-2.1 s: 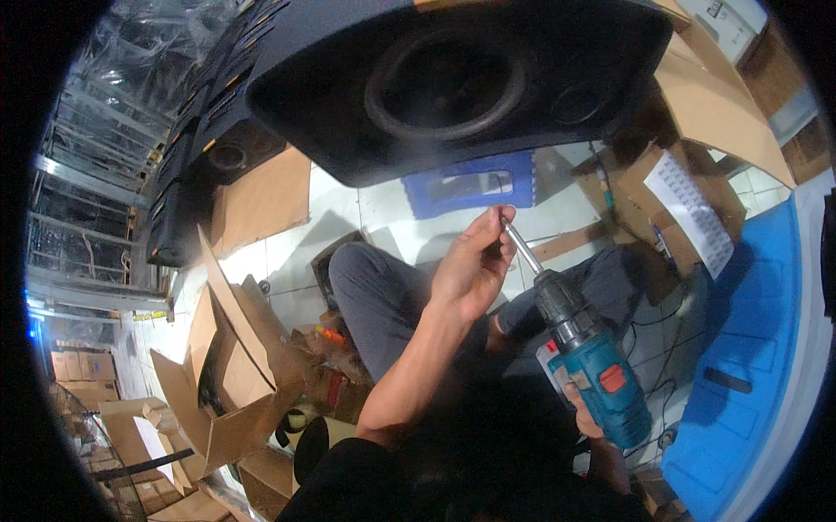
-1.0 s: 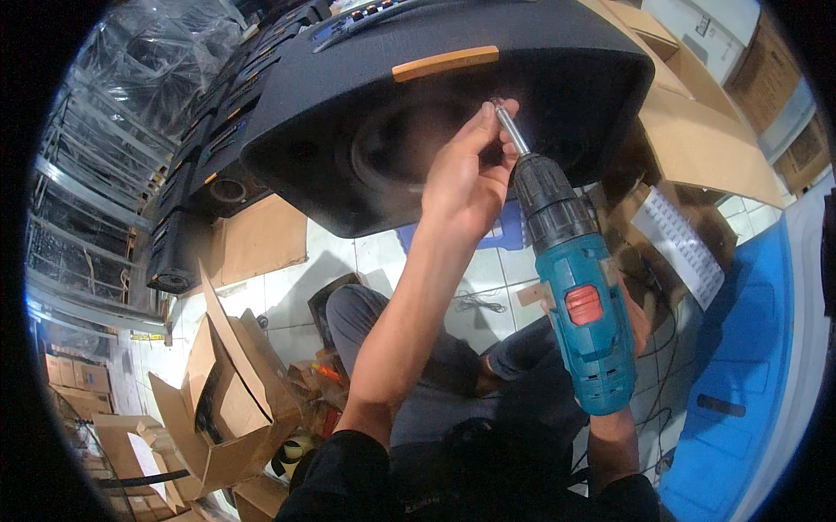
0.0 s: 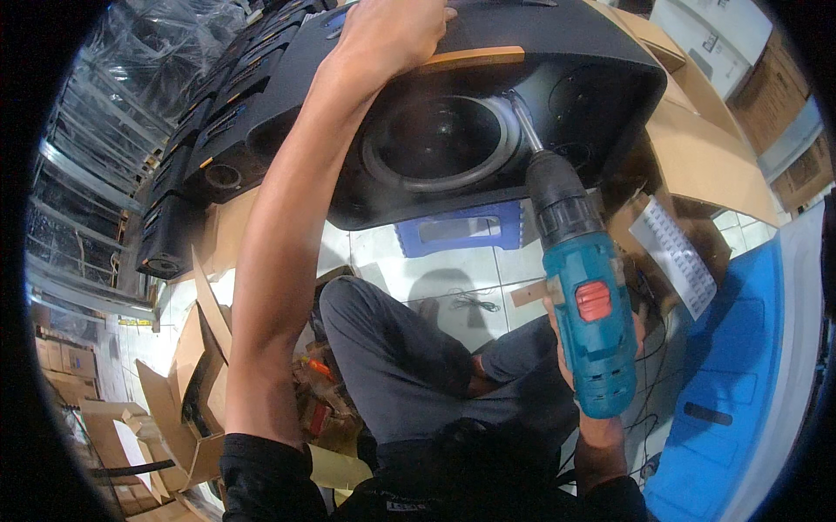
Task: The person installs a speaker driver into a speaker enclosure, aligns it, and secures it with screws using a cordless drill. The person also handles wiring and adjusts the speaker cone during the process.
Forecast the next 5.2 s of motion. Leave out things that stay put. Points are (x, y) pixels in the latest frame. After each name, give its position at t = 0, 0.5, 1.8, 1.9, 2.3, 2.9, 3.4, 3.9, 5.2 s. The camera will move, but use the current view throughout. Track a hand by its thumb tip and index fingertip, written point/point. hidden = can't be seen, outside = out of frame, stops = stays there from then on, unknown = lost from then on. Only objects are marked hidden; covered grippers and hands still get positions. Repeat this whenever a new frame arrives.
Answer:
teal cordless drill: (585, 284) (583, 270) (557, 397) (556, 398) (556, 399) (563, 397) (577, 381) (557, 312) (571, 292)
handful of small black screws: hidden hidden hidden hidden hidden (488, 283) (500, 273) (519, 192) hidden
left hand: (450, 13)/(434, 21) (452, 15)/(441, 26) (495, 252)/(505, 246) (496, 251)/(507, 246) (493, 250)/(503, 240) (490, 246)/(502, 242) (500, 234)/(513, 233) (521, 150)/(535, 153) (446, 65)/(438, 37)
right hand: (553, 322)/(580, 289) (538, 300)/(582, 247) (533, 422)/(556, 392) (535, 426)/(558, 393) (523, 409)/(537, 394) (538, 420)/(572, 402) (597, 371)/(551, 395) (545, 337)/(578, 302) (541, 305)/(572, 274)

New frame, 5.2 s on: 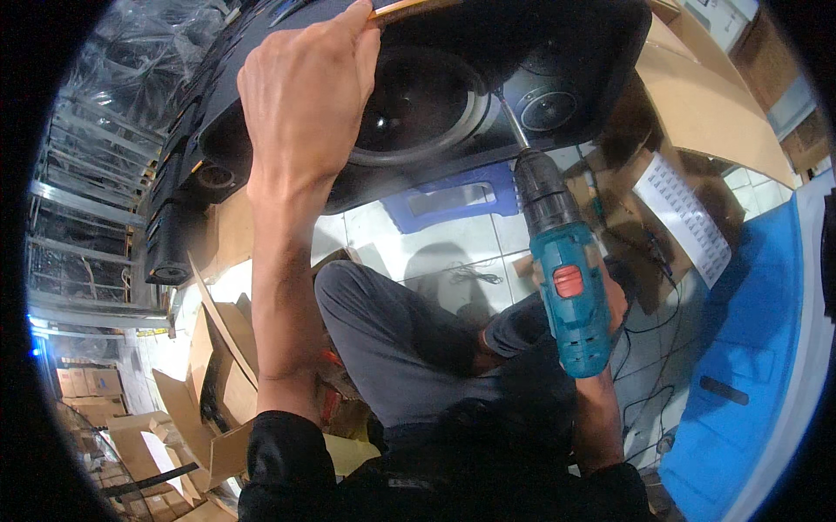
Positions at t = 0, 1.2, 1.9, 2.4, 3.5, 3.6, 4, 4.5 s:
teal cordless drill: (566, 264) (562, 263) (562, 384) (564, 398) (558, 397) (558, 397) (555, 397) (559, 390)
left hand: (380, 28)/(369, 1) (380, 31)/(369, 4) (475, 297)/(483, 293) (459, 254)/(470, 239) (451, 258)/(468, 256) (453, 257)/(471, 255) (447, 258)/(465, 266) (451, 258)/(469, 271)
right hand: (532, 280)/(566, 243) (562, 274)/(587, 231) (538, 411)/(577, 381) (540, 421)/(572, 403) (537, 414)/(558, 412) (536, 418)/(555, 413) (542, 418)/(554, 408) (542, 408)/(549, 390)

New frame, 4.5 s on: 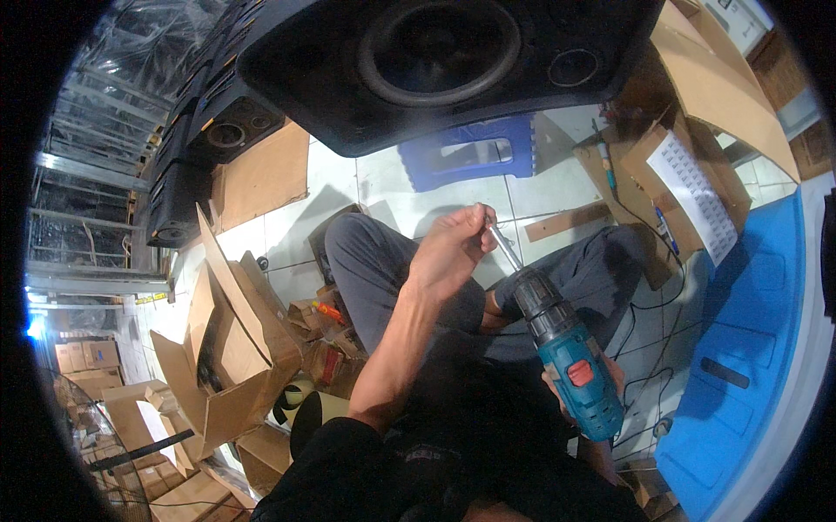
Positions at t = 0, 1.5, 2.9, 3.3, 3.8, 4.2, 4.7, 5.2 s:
teal cordless drill: (568, 355) (543, 229) (553, 212) (546, 207) (555, 200) (565, 301) (565, 324) (557, 334)
left hand: (475, 204)/(491, 218) (495, 107)/(512, 118) outside outside outside outside (436, 263)/(448, 256) (411, 230)/(424, 226)
right hand: (552, 371)/(558, 356) (549, 235)/(569, 198) (547, 225)/(571, 187) (556, 218)/(571, 174) (576, 210)/(579, 164) (570, 310)/(580, 278) (544, 359)/(549, 345) (539, 369)/(539, 355)

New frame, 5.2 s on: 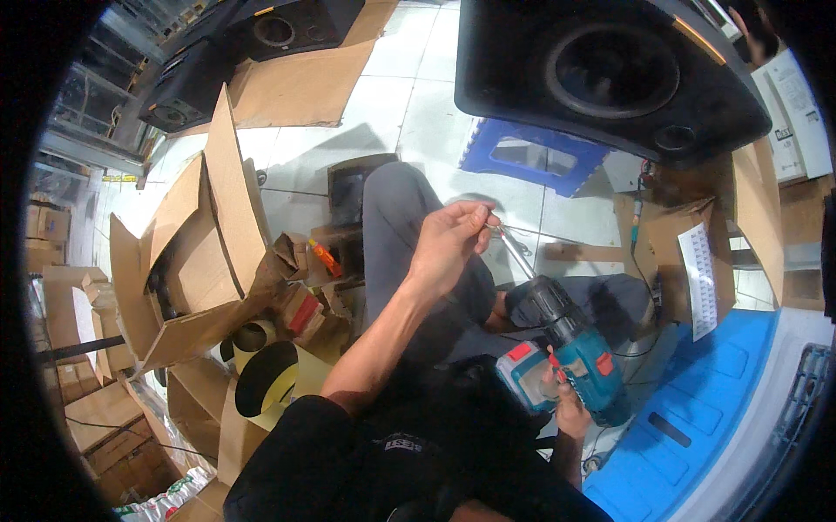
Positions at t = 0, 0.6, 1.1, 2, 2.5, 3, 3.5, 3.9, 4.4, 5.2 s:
teal cordless drill: (577, 352) (574, 352) (550, 328) (548, 252) (551, 242) (556, 244) (556, 235) (553, 228) (557, 321) (543, 347)
left hand: (485, 209)/(493, 209) (481, 212)/(497, 223) (516, 166)/(532, 179) (533, 103)/(550, 113) (518, 112)/(499, 92) (510, 122)/(498, 100) (510, 123)/(497, 98) (509, 113)/(494, 86) (475, 222)/(484, 224) (494, 185)/(509, 194)
right hand: (554, 380)/(554, 367) (554, 385)/(555, 365) (535, 342)/(552, 302) (555, 254)/(573, 231) (549, 251)/(574, 225) (553, 252)/(579, 226) (557, 243)/(580, 216) (568, 240)/(583, 208) (549, 354)/(576, 328) (532, 354)/(538, 345)

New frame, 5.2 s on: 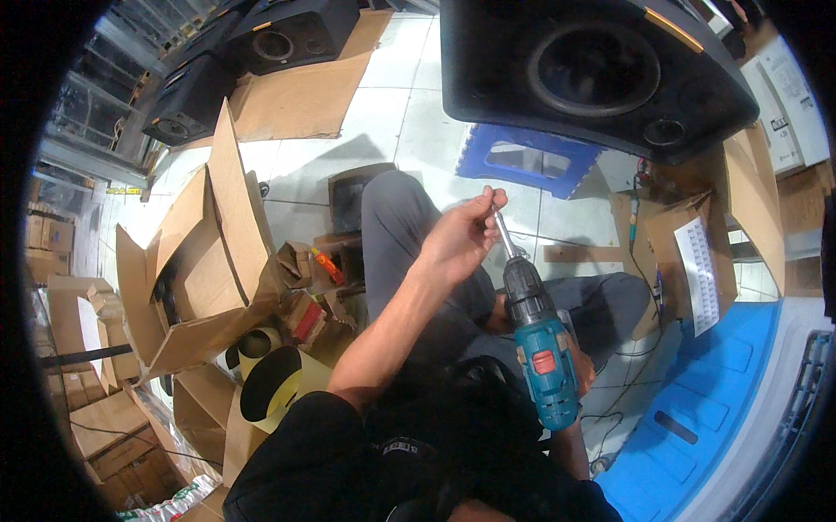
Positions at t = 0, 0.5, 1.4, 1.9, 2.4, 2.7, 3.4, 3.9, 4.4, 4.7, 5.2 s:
teal cordless drill: (541, 346) (544, 326) (539, 229) (543, 227) (556, 226) (560, 221) (537, 222) (539, 325) (545, 356) (549, 356) (556, 353)
left hand: (486, 189)/(501, 197) (498, 151)/(515, 161) (509, 63)/(533, 75) (502, 106)/(486, 99) (511, 111)/(499, 95) (512, 112)/(499, 96) (498, 115)/(490, 104) (488, 252)/(493, 254) (485, 177)/(504, 184) (493, 173)/(513, 176) (500, 178)/(520, 173)
right hand: (529, 354)/(536, 344) (530, 329)/(552, 307) (535, 239)/(564, 210) (524, 243)/(553, 221) (527, 246)/(557, 230) (529, 232)/(557, 229) (526, 243)/(568, 202) (516, 346)/(550, 318) (526, 367)/(539, 353) (524, 373)/(536, 357) (574, 355)/(531, 370)

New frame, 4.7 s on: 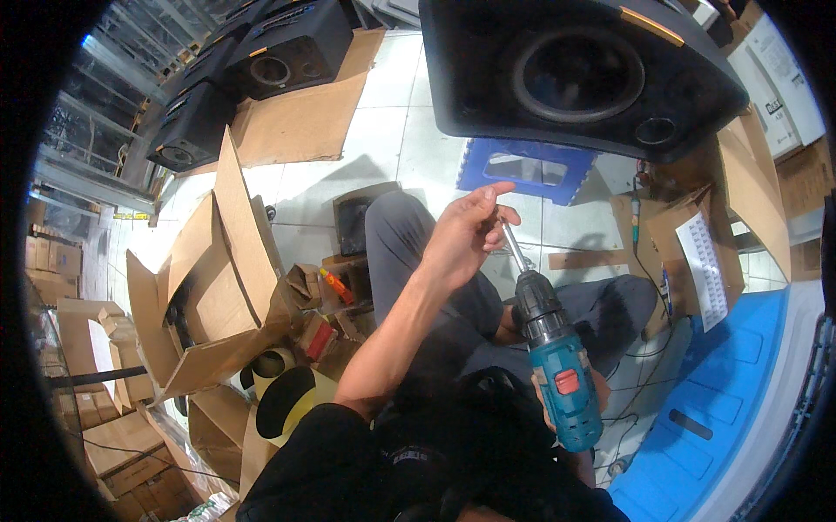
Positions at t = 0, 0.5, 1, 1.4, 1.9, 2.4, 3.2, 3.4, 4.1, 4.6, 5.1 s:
teal cordless drill: (558, 363) (563, 359) (580, 322) (584, 239) (587, 221) (596, 222) (602, 215) (577, 200) (631, 379) (677, 377) (678, 361)
left hand: (489, 188)/(510, 189) (496, 192)/(516, 186) (513, 125)/(536, 145) (535, 39)/(558, 46) (529, 41)/(556, 59) (507, 50)/(495, 39) (507, 53)/(493, 35) (505, 57)/(492, 42) (483, 268)/(491, 272) (336, 257)/(342, 251) (349, 261)/(353, 262)
right hand: (534, 381)/(545, 364) (580, 360)/(539, 377) (570, 351)/(566, 332) (562, 262)/(598, 225) (569, 233)/(612, 199) (566, 239)/(609, 215) (560, 226)/(598, 203) (564, 220)/(608, 179) (621, 391)/(635, 371) (659, 381)/(660, 375) (656, 380)/(660, 365)

